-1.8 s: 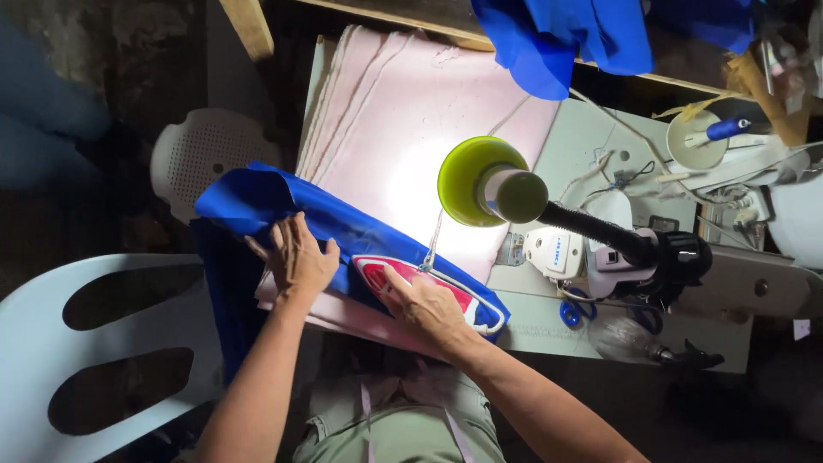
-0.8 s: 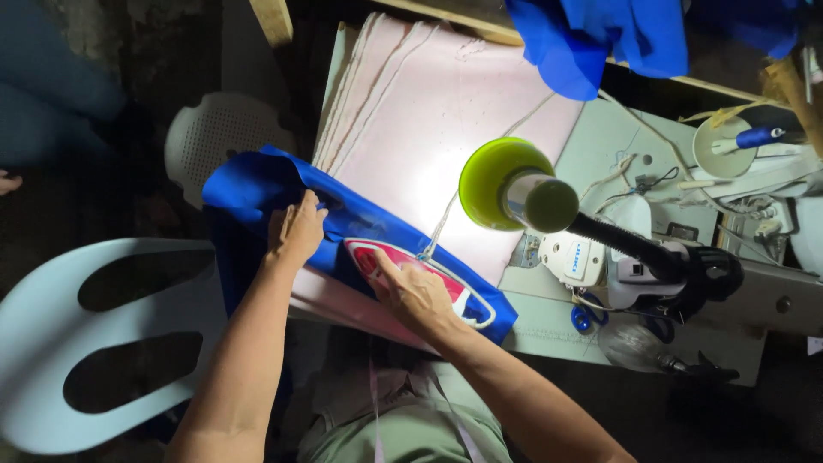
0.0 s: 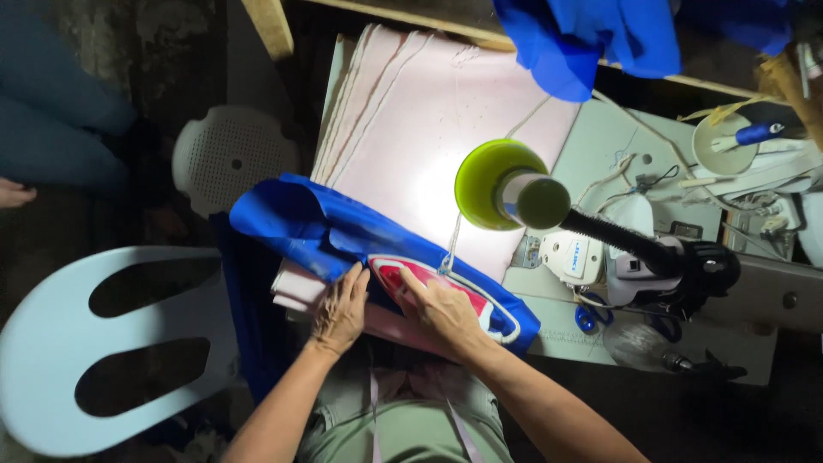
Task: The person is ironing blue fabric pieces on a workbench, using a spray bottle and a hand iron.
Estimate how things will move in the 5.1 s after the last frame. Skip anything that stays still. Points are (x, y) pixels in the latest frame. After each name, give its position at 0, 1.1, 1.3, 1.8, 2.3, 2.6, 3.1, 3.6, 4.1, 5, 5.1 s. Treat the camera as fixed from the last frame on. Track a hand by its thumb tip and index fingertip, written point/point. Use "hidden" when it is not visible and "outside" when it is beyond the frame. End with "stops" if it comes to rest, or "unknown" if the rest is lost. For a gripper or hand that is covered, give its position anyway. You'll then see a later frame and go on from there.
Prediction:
red and white hand iron: (433, 295) (413, 279) (415, 284) (417, 282) (405, 275) (399, 271) (382, 259) (383, 262) (361, 250) (408, 282) (409, 280)
blue fabric sleeve: (363, 247) (358, 238) (354, 236) (358, 235) (359, 235) (355, 230) (349, 224) (350, 222) (346, 215) (355, 233) (358, 233)
left hand: (361, 291)/(368, 269) (347, 247)/(343, 240) (337, 247)/(320, 229) (334, 239)/(325, 232) (328, 239)/(322, 236) (321, 236)/(318, 234) (317, 245)/(241, 246) (311, 240)/(261, 242) (305, 250)/(276, 250) (300, 243)/(251, 241) (302, 244)/(255, 242)
right hand: (404, 303)/(400, 266) (376, 285)/(379, 254) (382, 295)/(381, 262) (380, 291)/(381, 260) (368, 286)/(369, 255) (361, 278)/(362, 250) (344, 263)/(346, 229) (348, 266)/(351, 234) (319, 254)/(321, 220) (377, 291)/(376, 253) (378, 292)/(376, 255)

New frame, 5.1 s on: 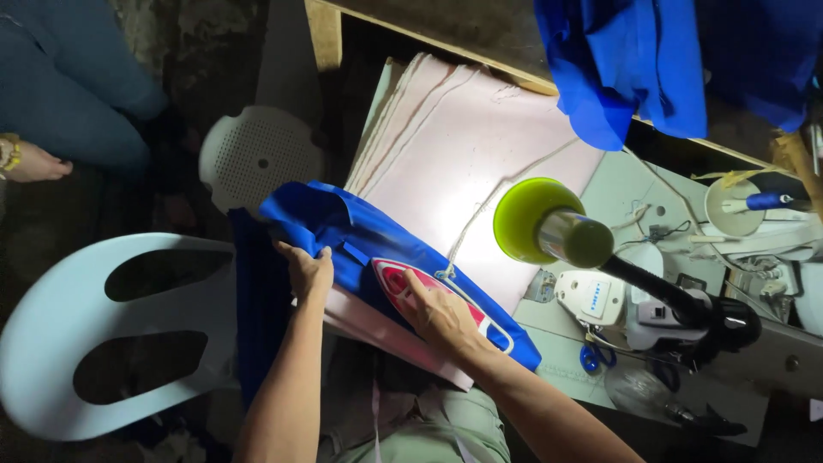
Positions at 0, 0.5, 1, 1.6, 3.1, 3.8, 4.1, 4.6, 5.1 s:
red and white hand iron: (432, 300) (409, 279) (440, 306) (429, 300) (484, 351) (436, 301) (427, 291) (410, 283) (418, 288)
blue fabric sleeve: (379, 247) (374, 233) (381, 250) (370, 243) (390, 261) (387, 255) (386, 245) stops
left hand: (325, 250)/(278, 243) (332, 246)/(305, 223) (361, 244)/(349, 240) (351, 258)/(360, 238) (412, 287)/(378, 260) (370, 291)/(368, 268) (367, 290)/(365, 270) (356, 291)/(353, 275) (353, 293)/(346, 277)
right hand: (401, 308)/(402, 270) (376, 282)/(381, 248) (410, 315)/(414, 275) (398, 308)/(401, 271) (464, 343)/(470, 315) (405, 308)/(406, 271) (394, 296)/(396, 259) (378, 288)/(381, 255) (385, 295)/(386, 256)

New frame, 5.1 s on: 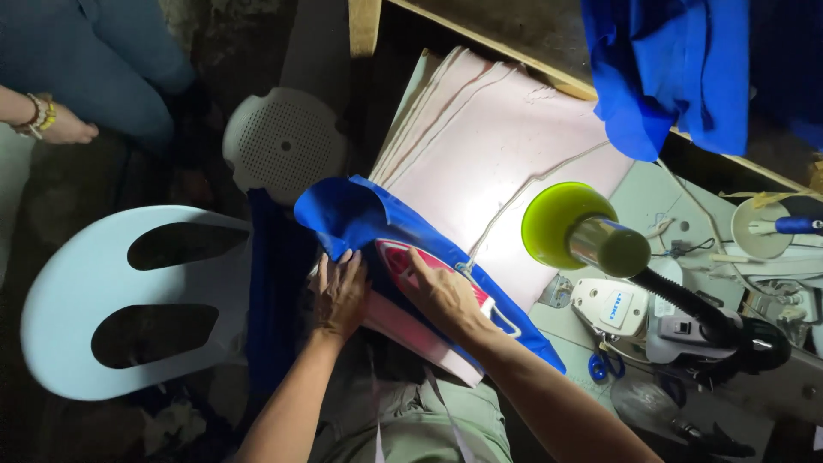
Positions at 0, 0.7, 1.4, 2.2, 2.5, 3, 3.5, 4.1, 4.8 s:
red and white hand iron: (436, 282) (424, 273) (425, 273) (439, 286) (502, 348) (506, 357) (491, 343) (469, 324) (438, 305)
blue fabric sleeve: (405, 235) (407, 231) (406, 230) (411, 240) (386, 243) (384, 229) (382, 217) (377, 214) (370, 214)
left hand: (370, 282)/(364, 265) (373, 275)/(365, 266) (364, 273)/(363, 263) (399, 281)/(385, 248) (391, 263)/(368, 228) (392, 235)/(360, 199) (394, 243)/(370, 201) (390, 248)/(345, 198) (393, 244)/(338, 195)
right hand: (402, 286)/(407, 247) (390, 272)/(398, 238) (390, 268)/(398, 236) (406, 289)/(410, 253) (490, 332)/(496, 302) (500, 353)/(509, 316) (475, 354)/(480, 315) (449, 334)/(441, 292) (443, 314)/(451, 273)

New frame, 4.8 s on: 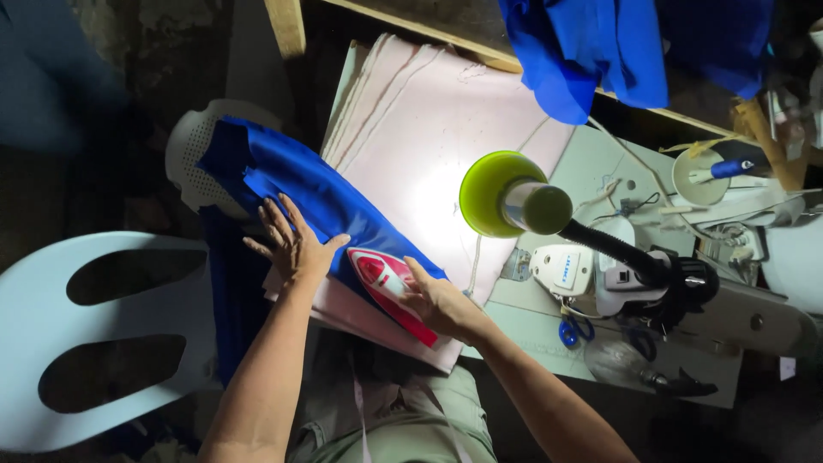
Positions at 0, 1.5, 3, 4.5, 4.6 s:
red and white hand iron: (396, 293) (445, 315) (440, 228) (457, 239) (457, 239)
blue fabric sleeve: (319, 212) (335, 218) (333, 270) (405, 235) (403, 238)
left hand: (347, 239)/(281, 197) (368, 267)/(327, 233) (273, 302)/(282, 293) (356, 314)/(364, 306) (353, 314)/(361, 307)
right hand: (402, 301)/(405, 259) (424, 327)/(425, 296) (420, 232)/(443, 188) (462, 268)/(458, 252) (465, 297)/(456, 294)

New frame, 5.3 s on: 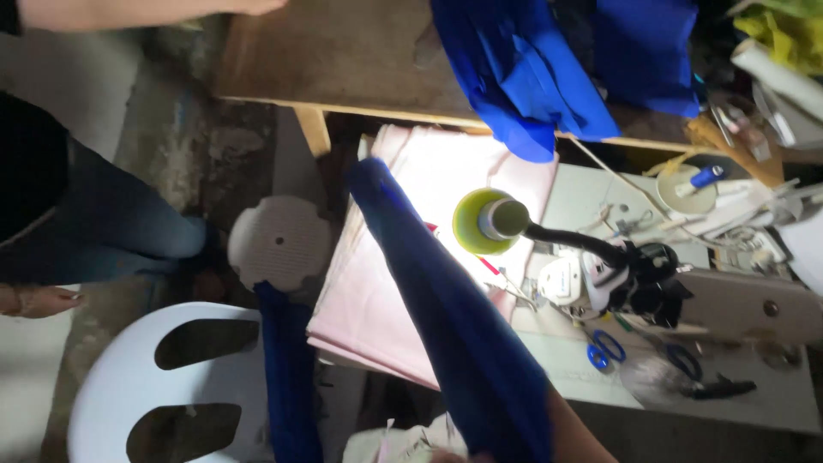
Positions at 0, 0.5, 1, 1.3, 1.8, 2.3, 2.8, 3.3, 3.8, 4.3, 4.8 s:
blue fabric sleeve: (453, 315) (409, 333) (347, 339) (395, 322) (404, 315) (385, 322) (399, 306) (411, 338) (385, 346) (369, 325) (381, 319)
right hand: (410, 221)/(414, 207) (327, 240)/(327, 259) (563, 441)/(561, 402) (526, 350)/(530, 360) (526, 345)/(508, 337) (523, 343)/(520, 356) (549, 346)/(544, 345) (533, 347)/(534, 352) (522, 349)/(533, 340) (508, 335)/(509, 349) (501, 358)/(496, 342)

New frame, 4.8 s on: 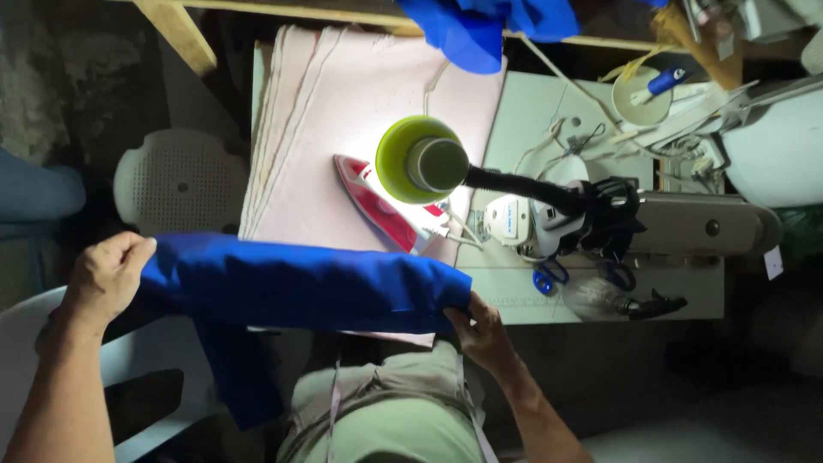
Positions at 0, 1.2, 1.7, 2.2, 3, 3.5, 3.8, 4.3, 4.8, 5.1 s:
red and white hand iron: (388, 207) (388, 207) (388, 207) (388, 207) (385, 208) (376, 302) (365, 278) (334, 272) (329, 266) (389, 284)
blue fabric sleeve: (302, 286) (288, 286) (312, 269) (304, 269) (305, 269) (296, 261) (298, 270) (292, 267) (291, 261) (299, 260)
left hand: (156, 245)/(149, 269) (174, 237)/(149, 259) (337, 276)/(319, 245) (322, 288)/(294, 251) (335, 292)/(318, 261) (324, 293)/(317, 260) (262, 252)/(206, 246) (248, 243)/(229, 255) (255, 242)/(235, 234) (292, 261)/(280, 242)
right hand: (441, 313)/(435, 295) (423, 318)/(434, 299) (426, 288)/(428, 296) (368, 315)/(383, 268) (390, 187)/(379, 170) (364, 307)/(355, 277) (337, 290)/(326, 259) (305, 286)/(293, 259) (292, 282)/(287, 253) (365, 299)/(356, 264)

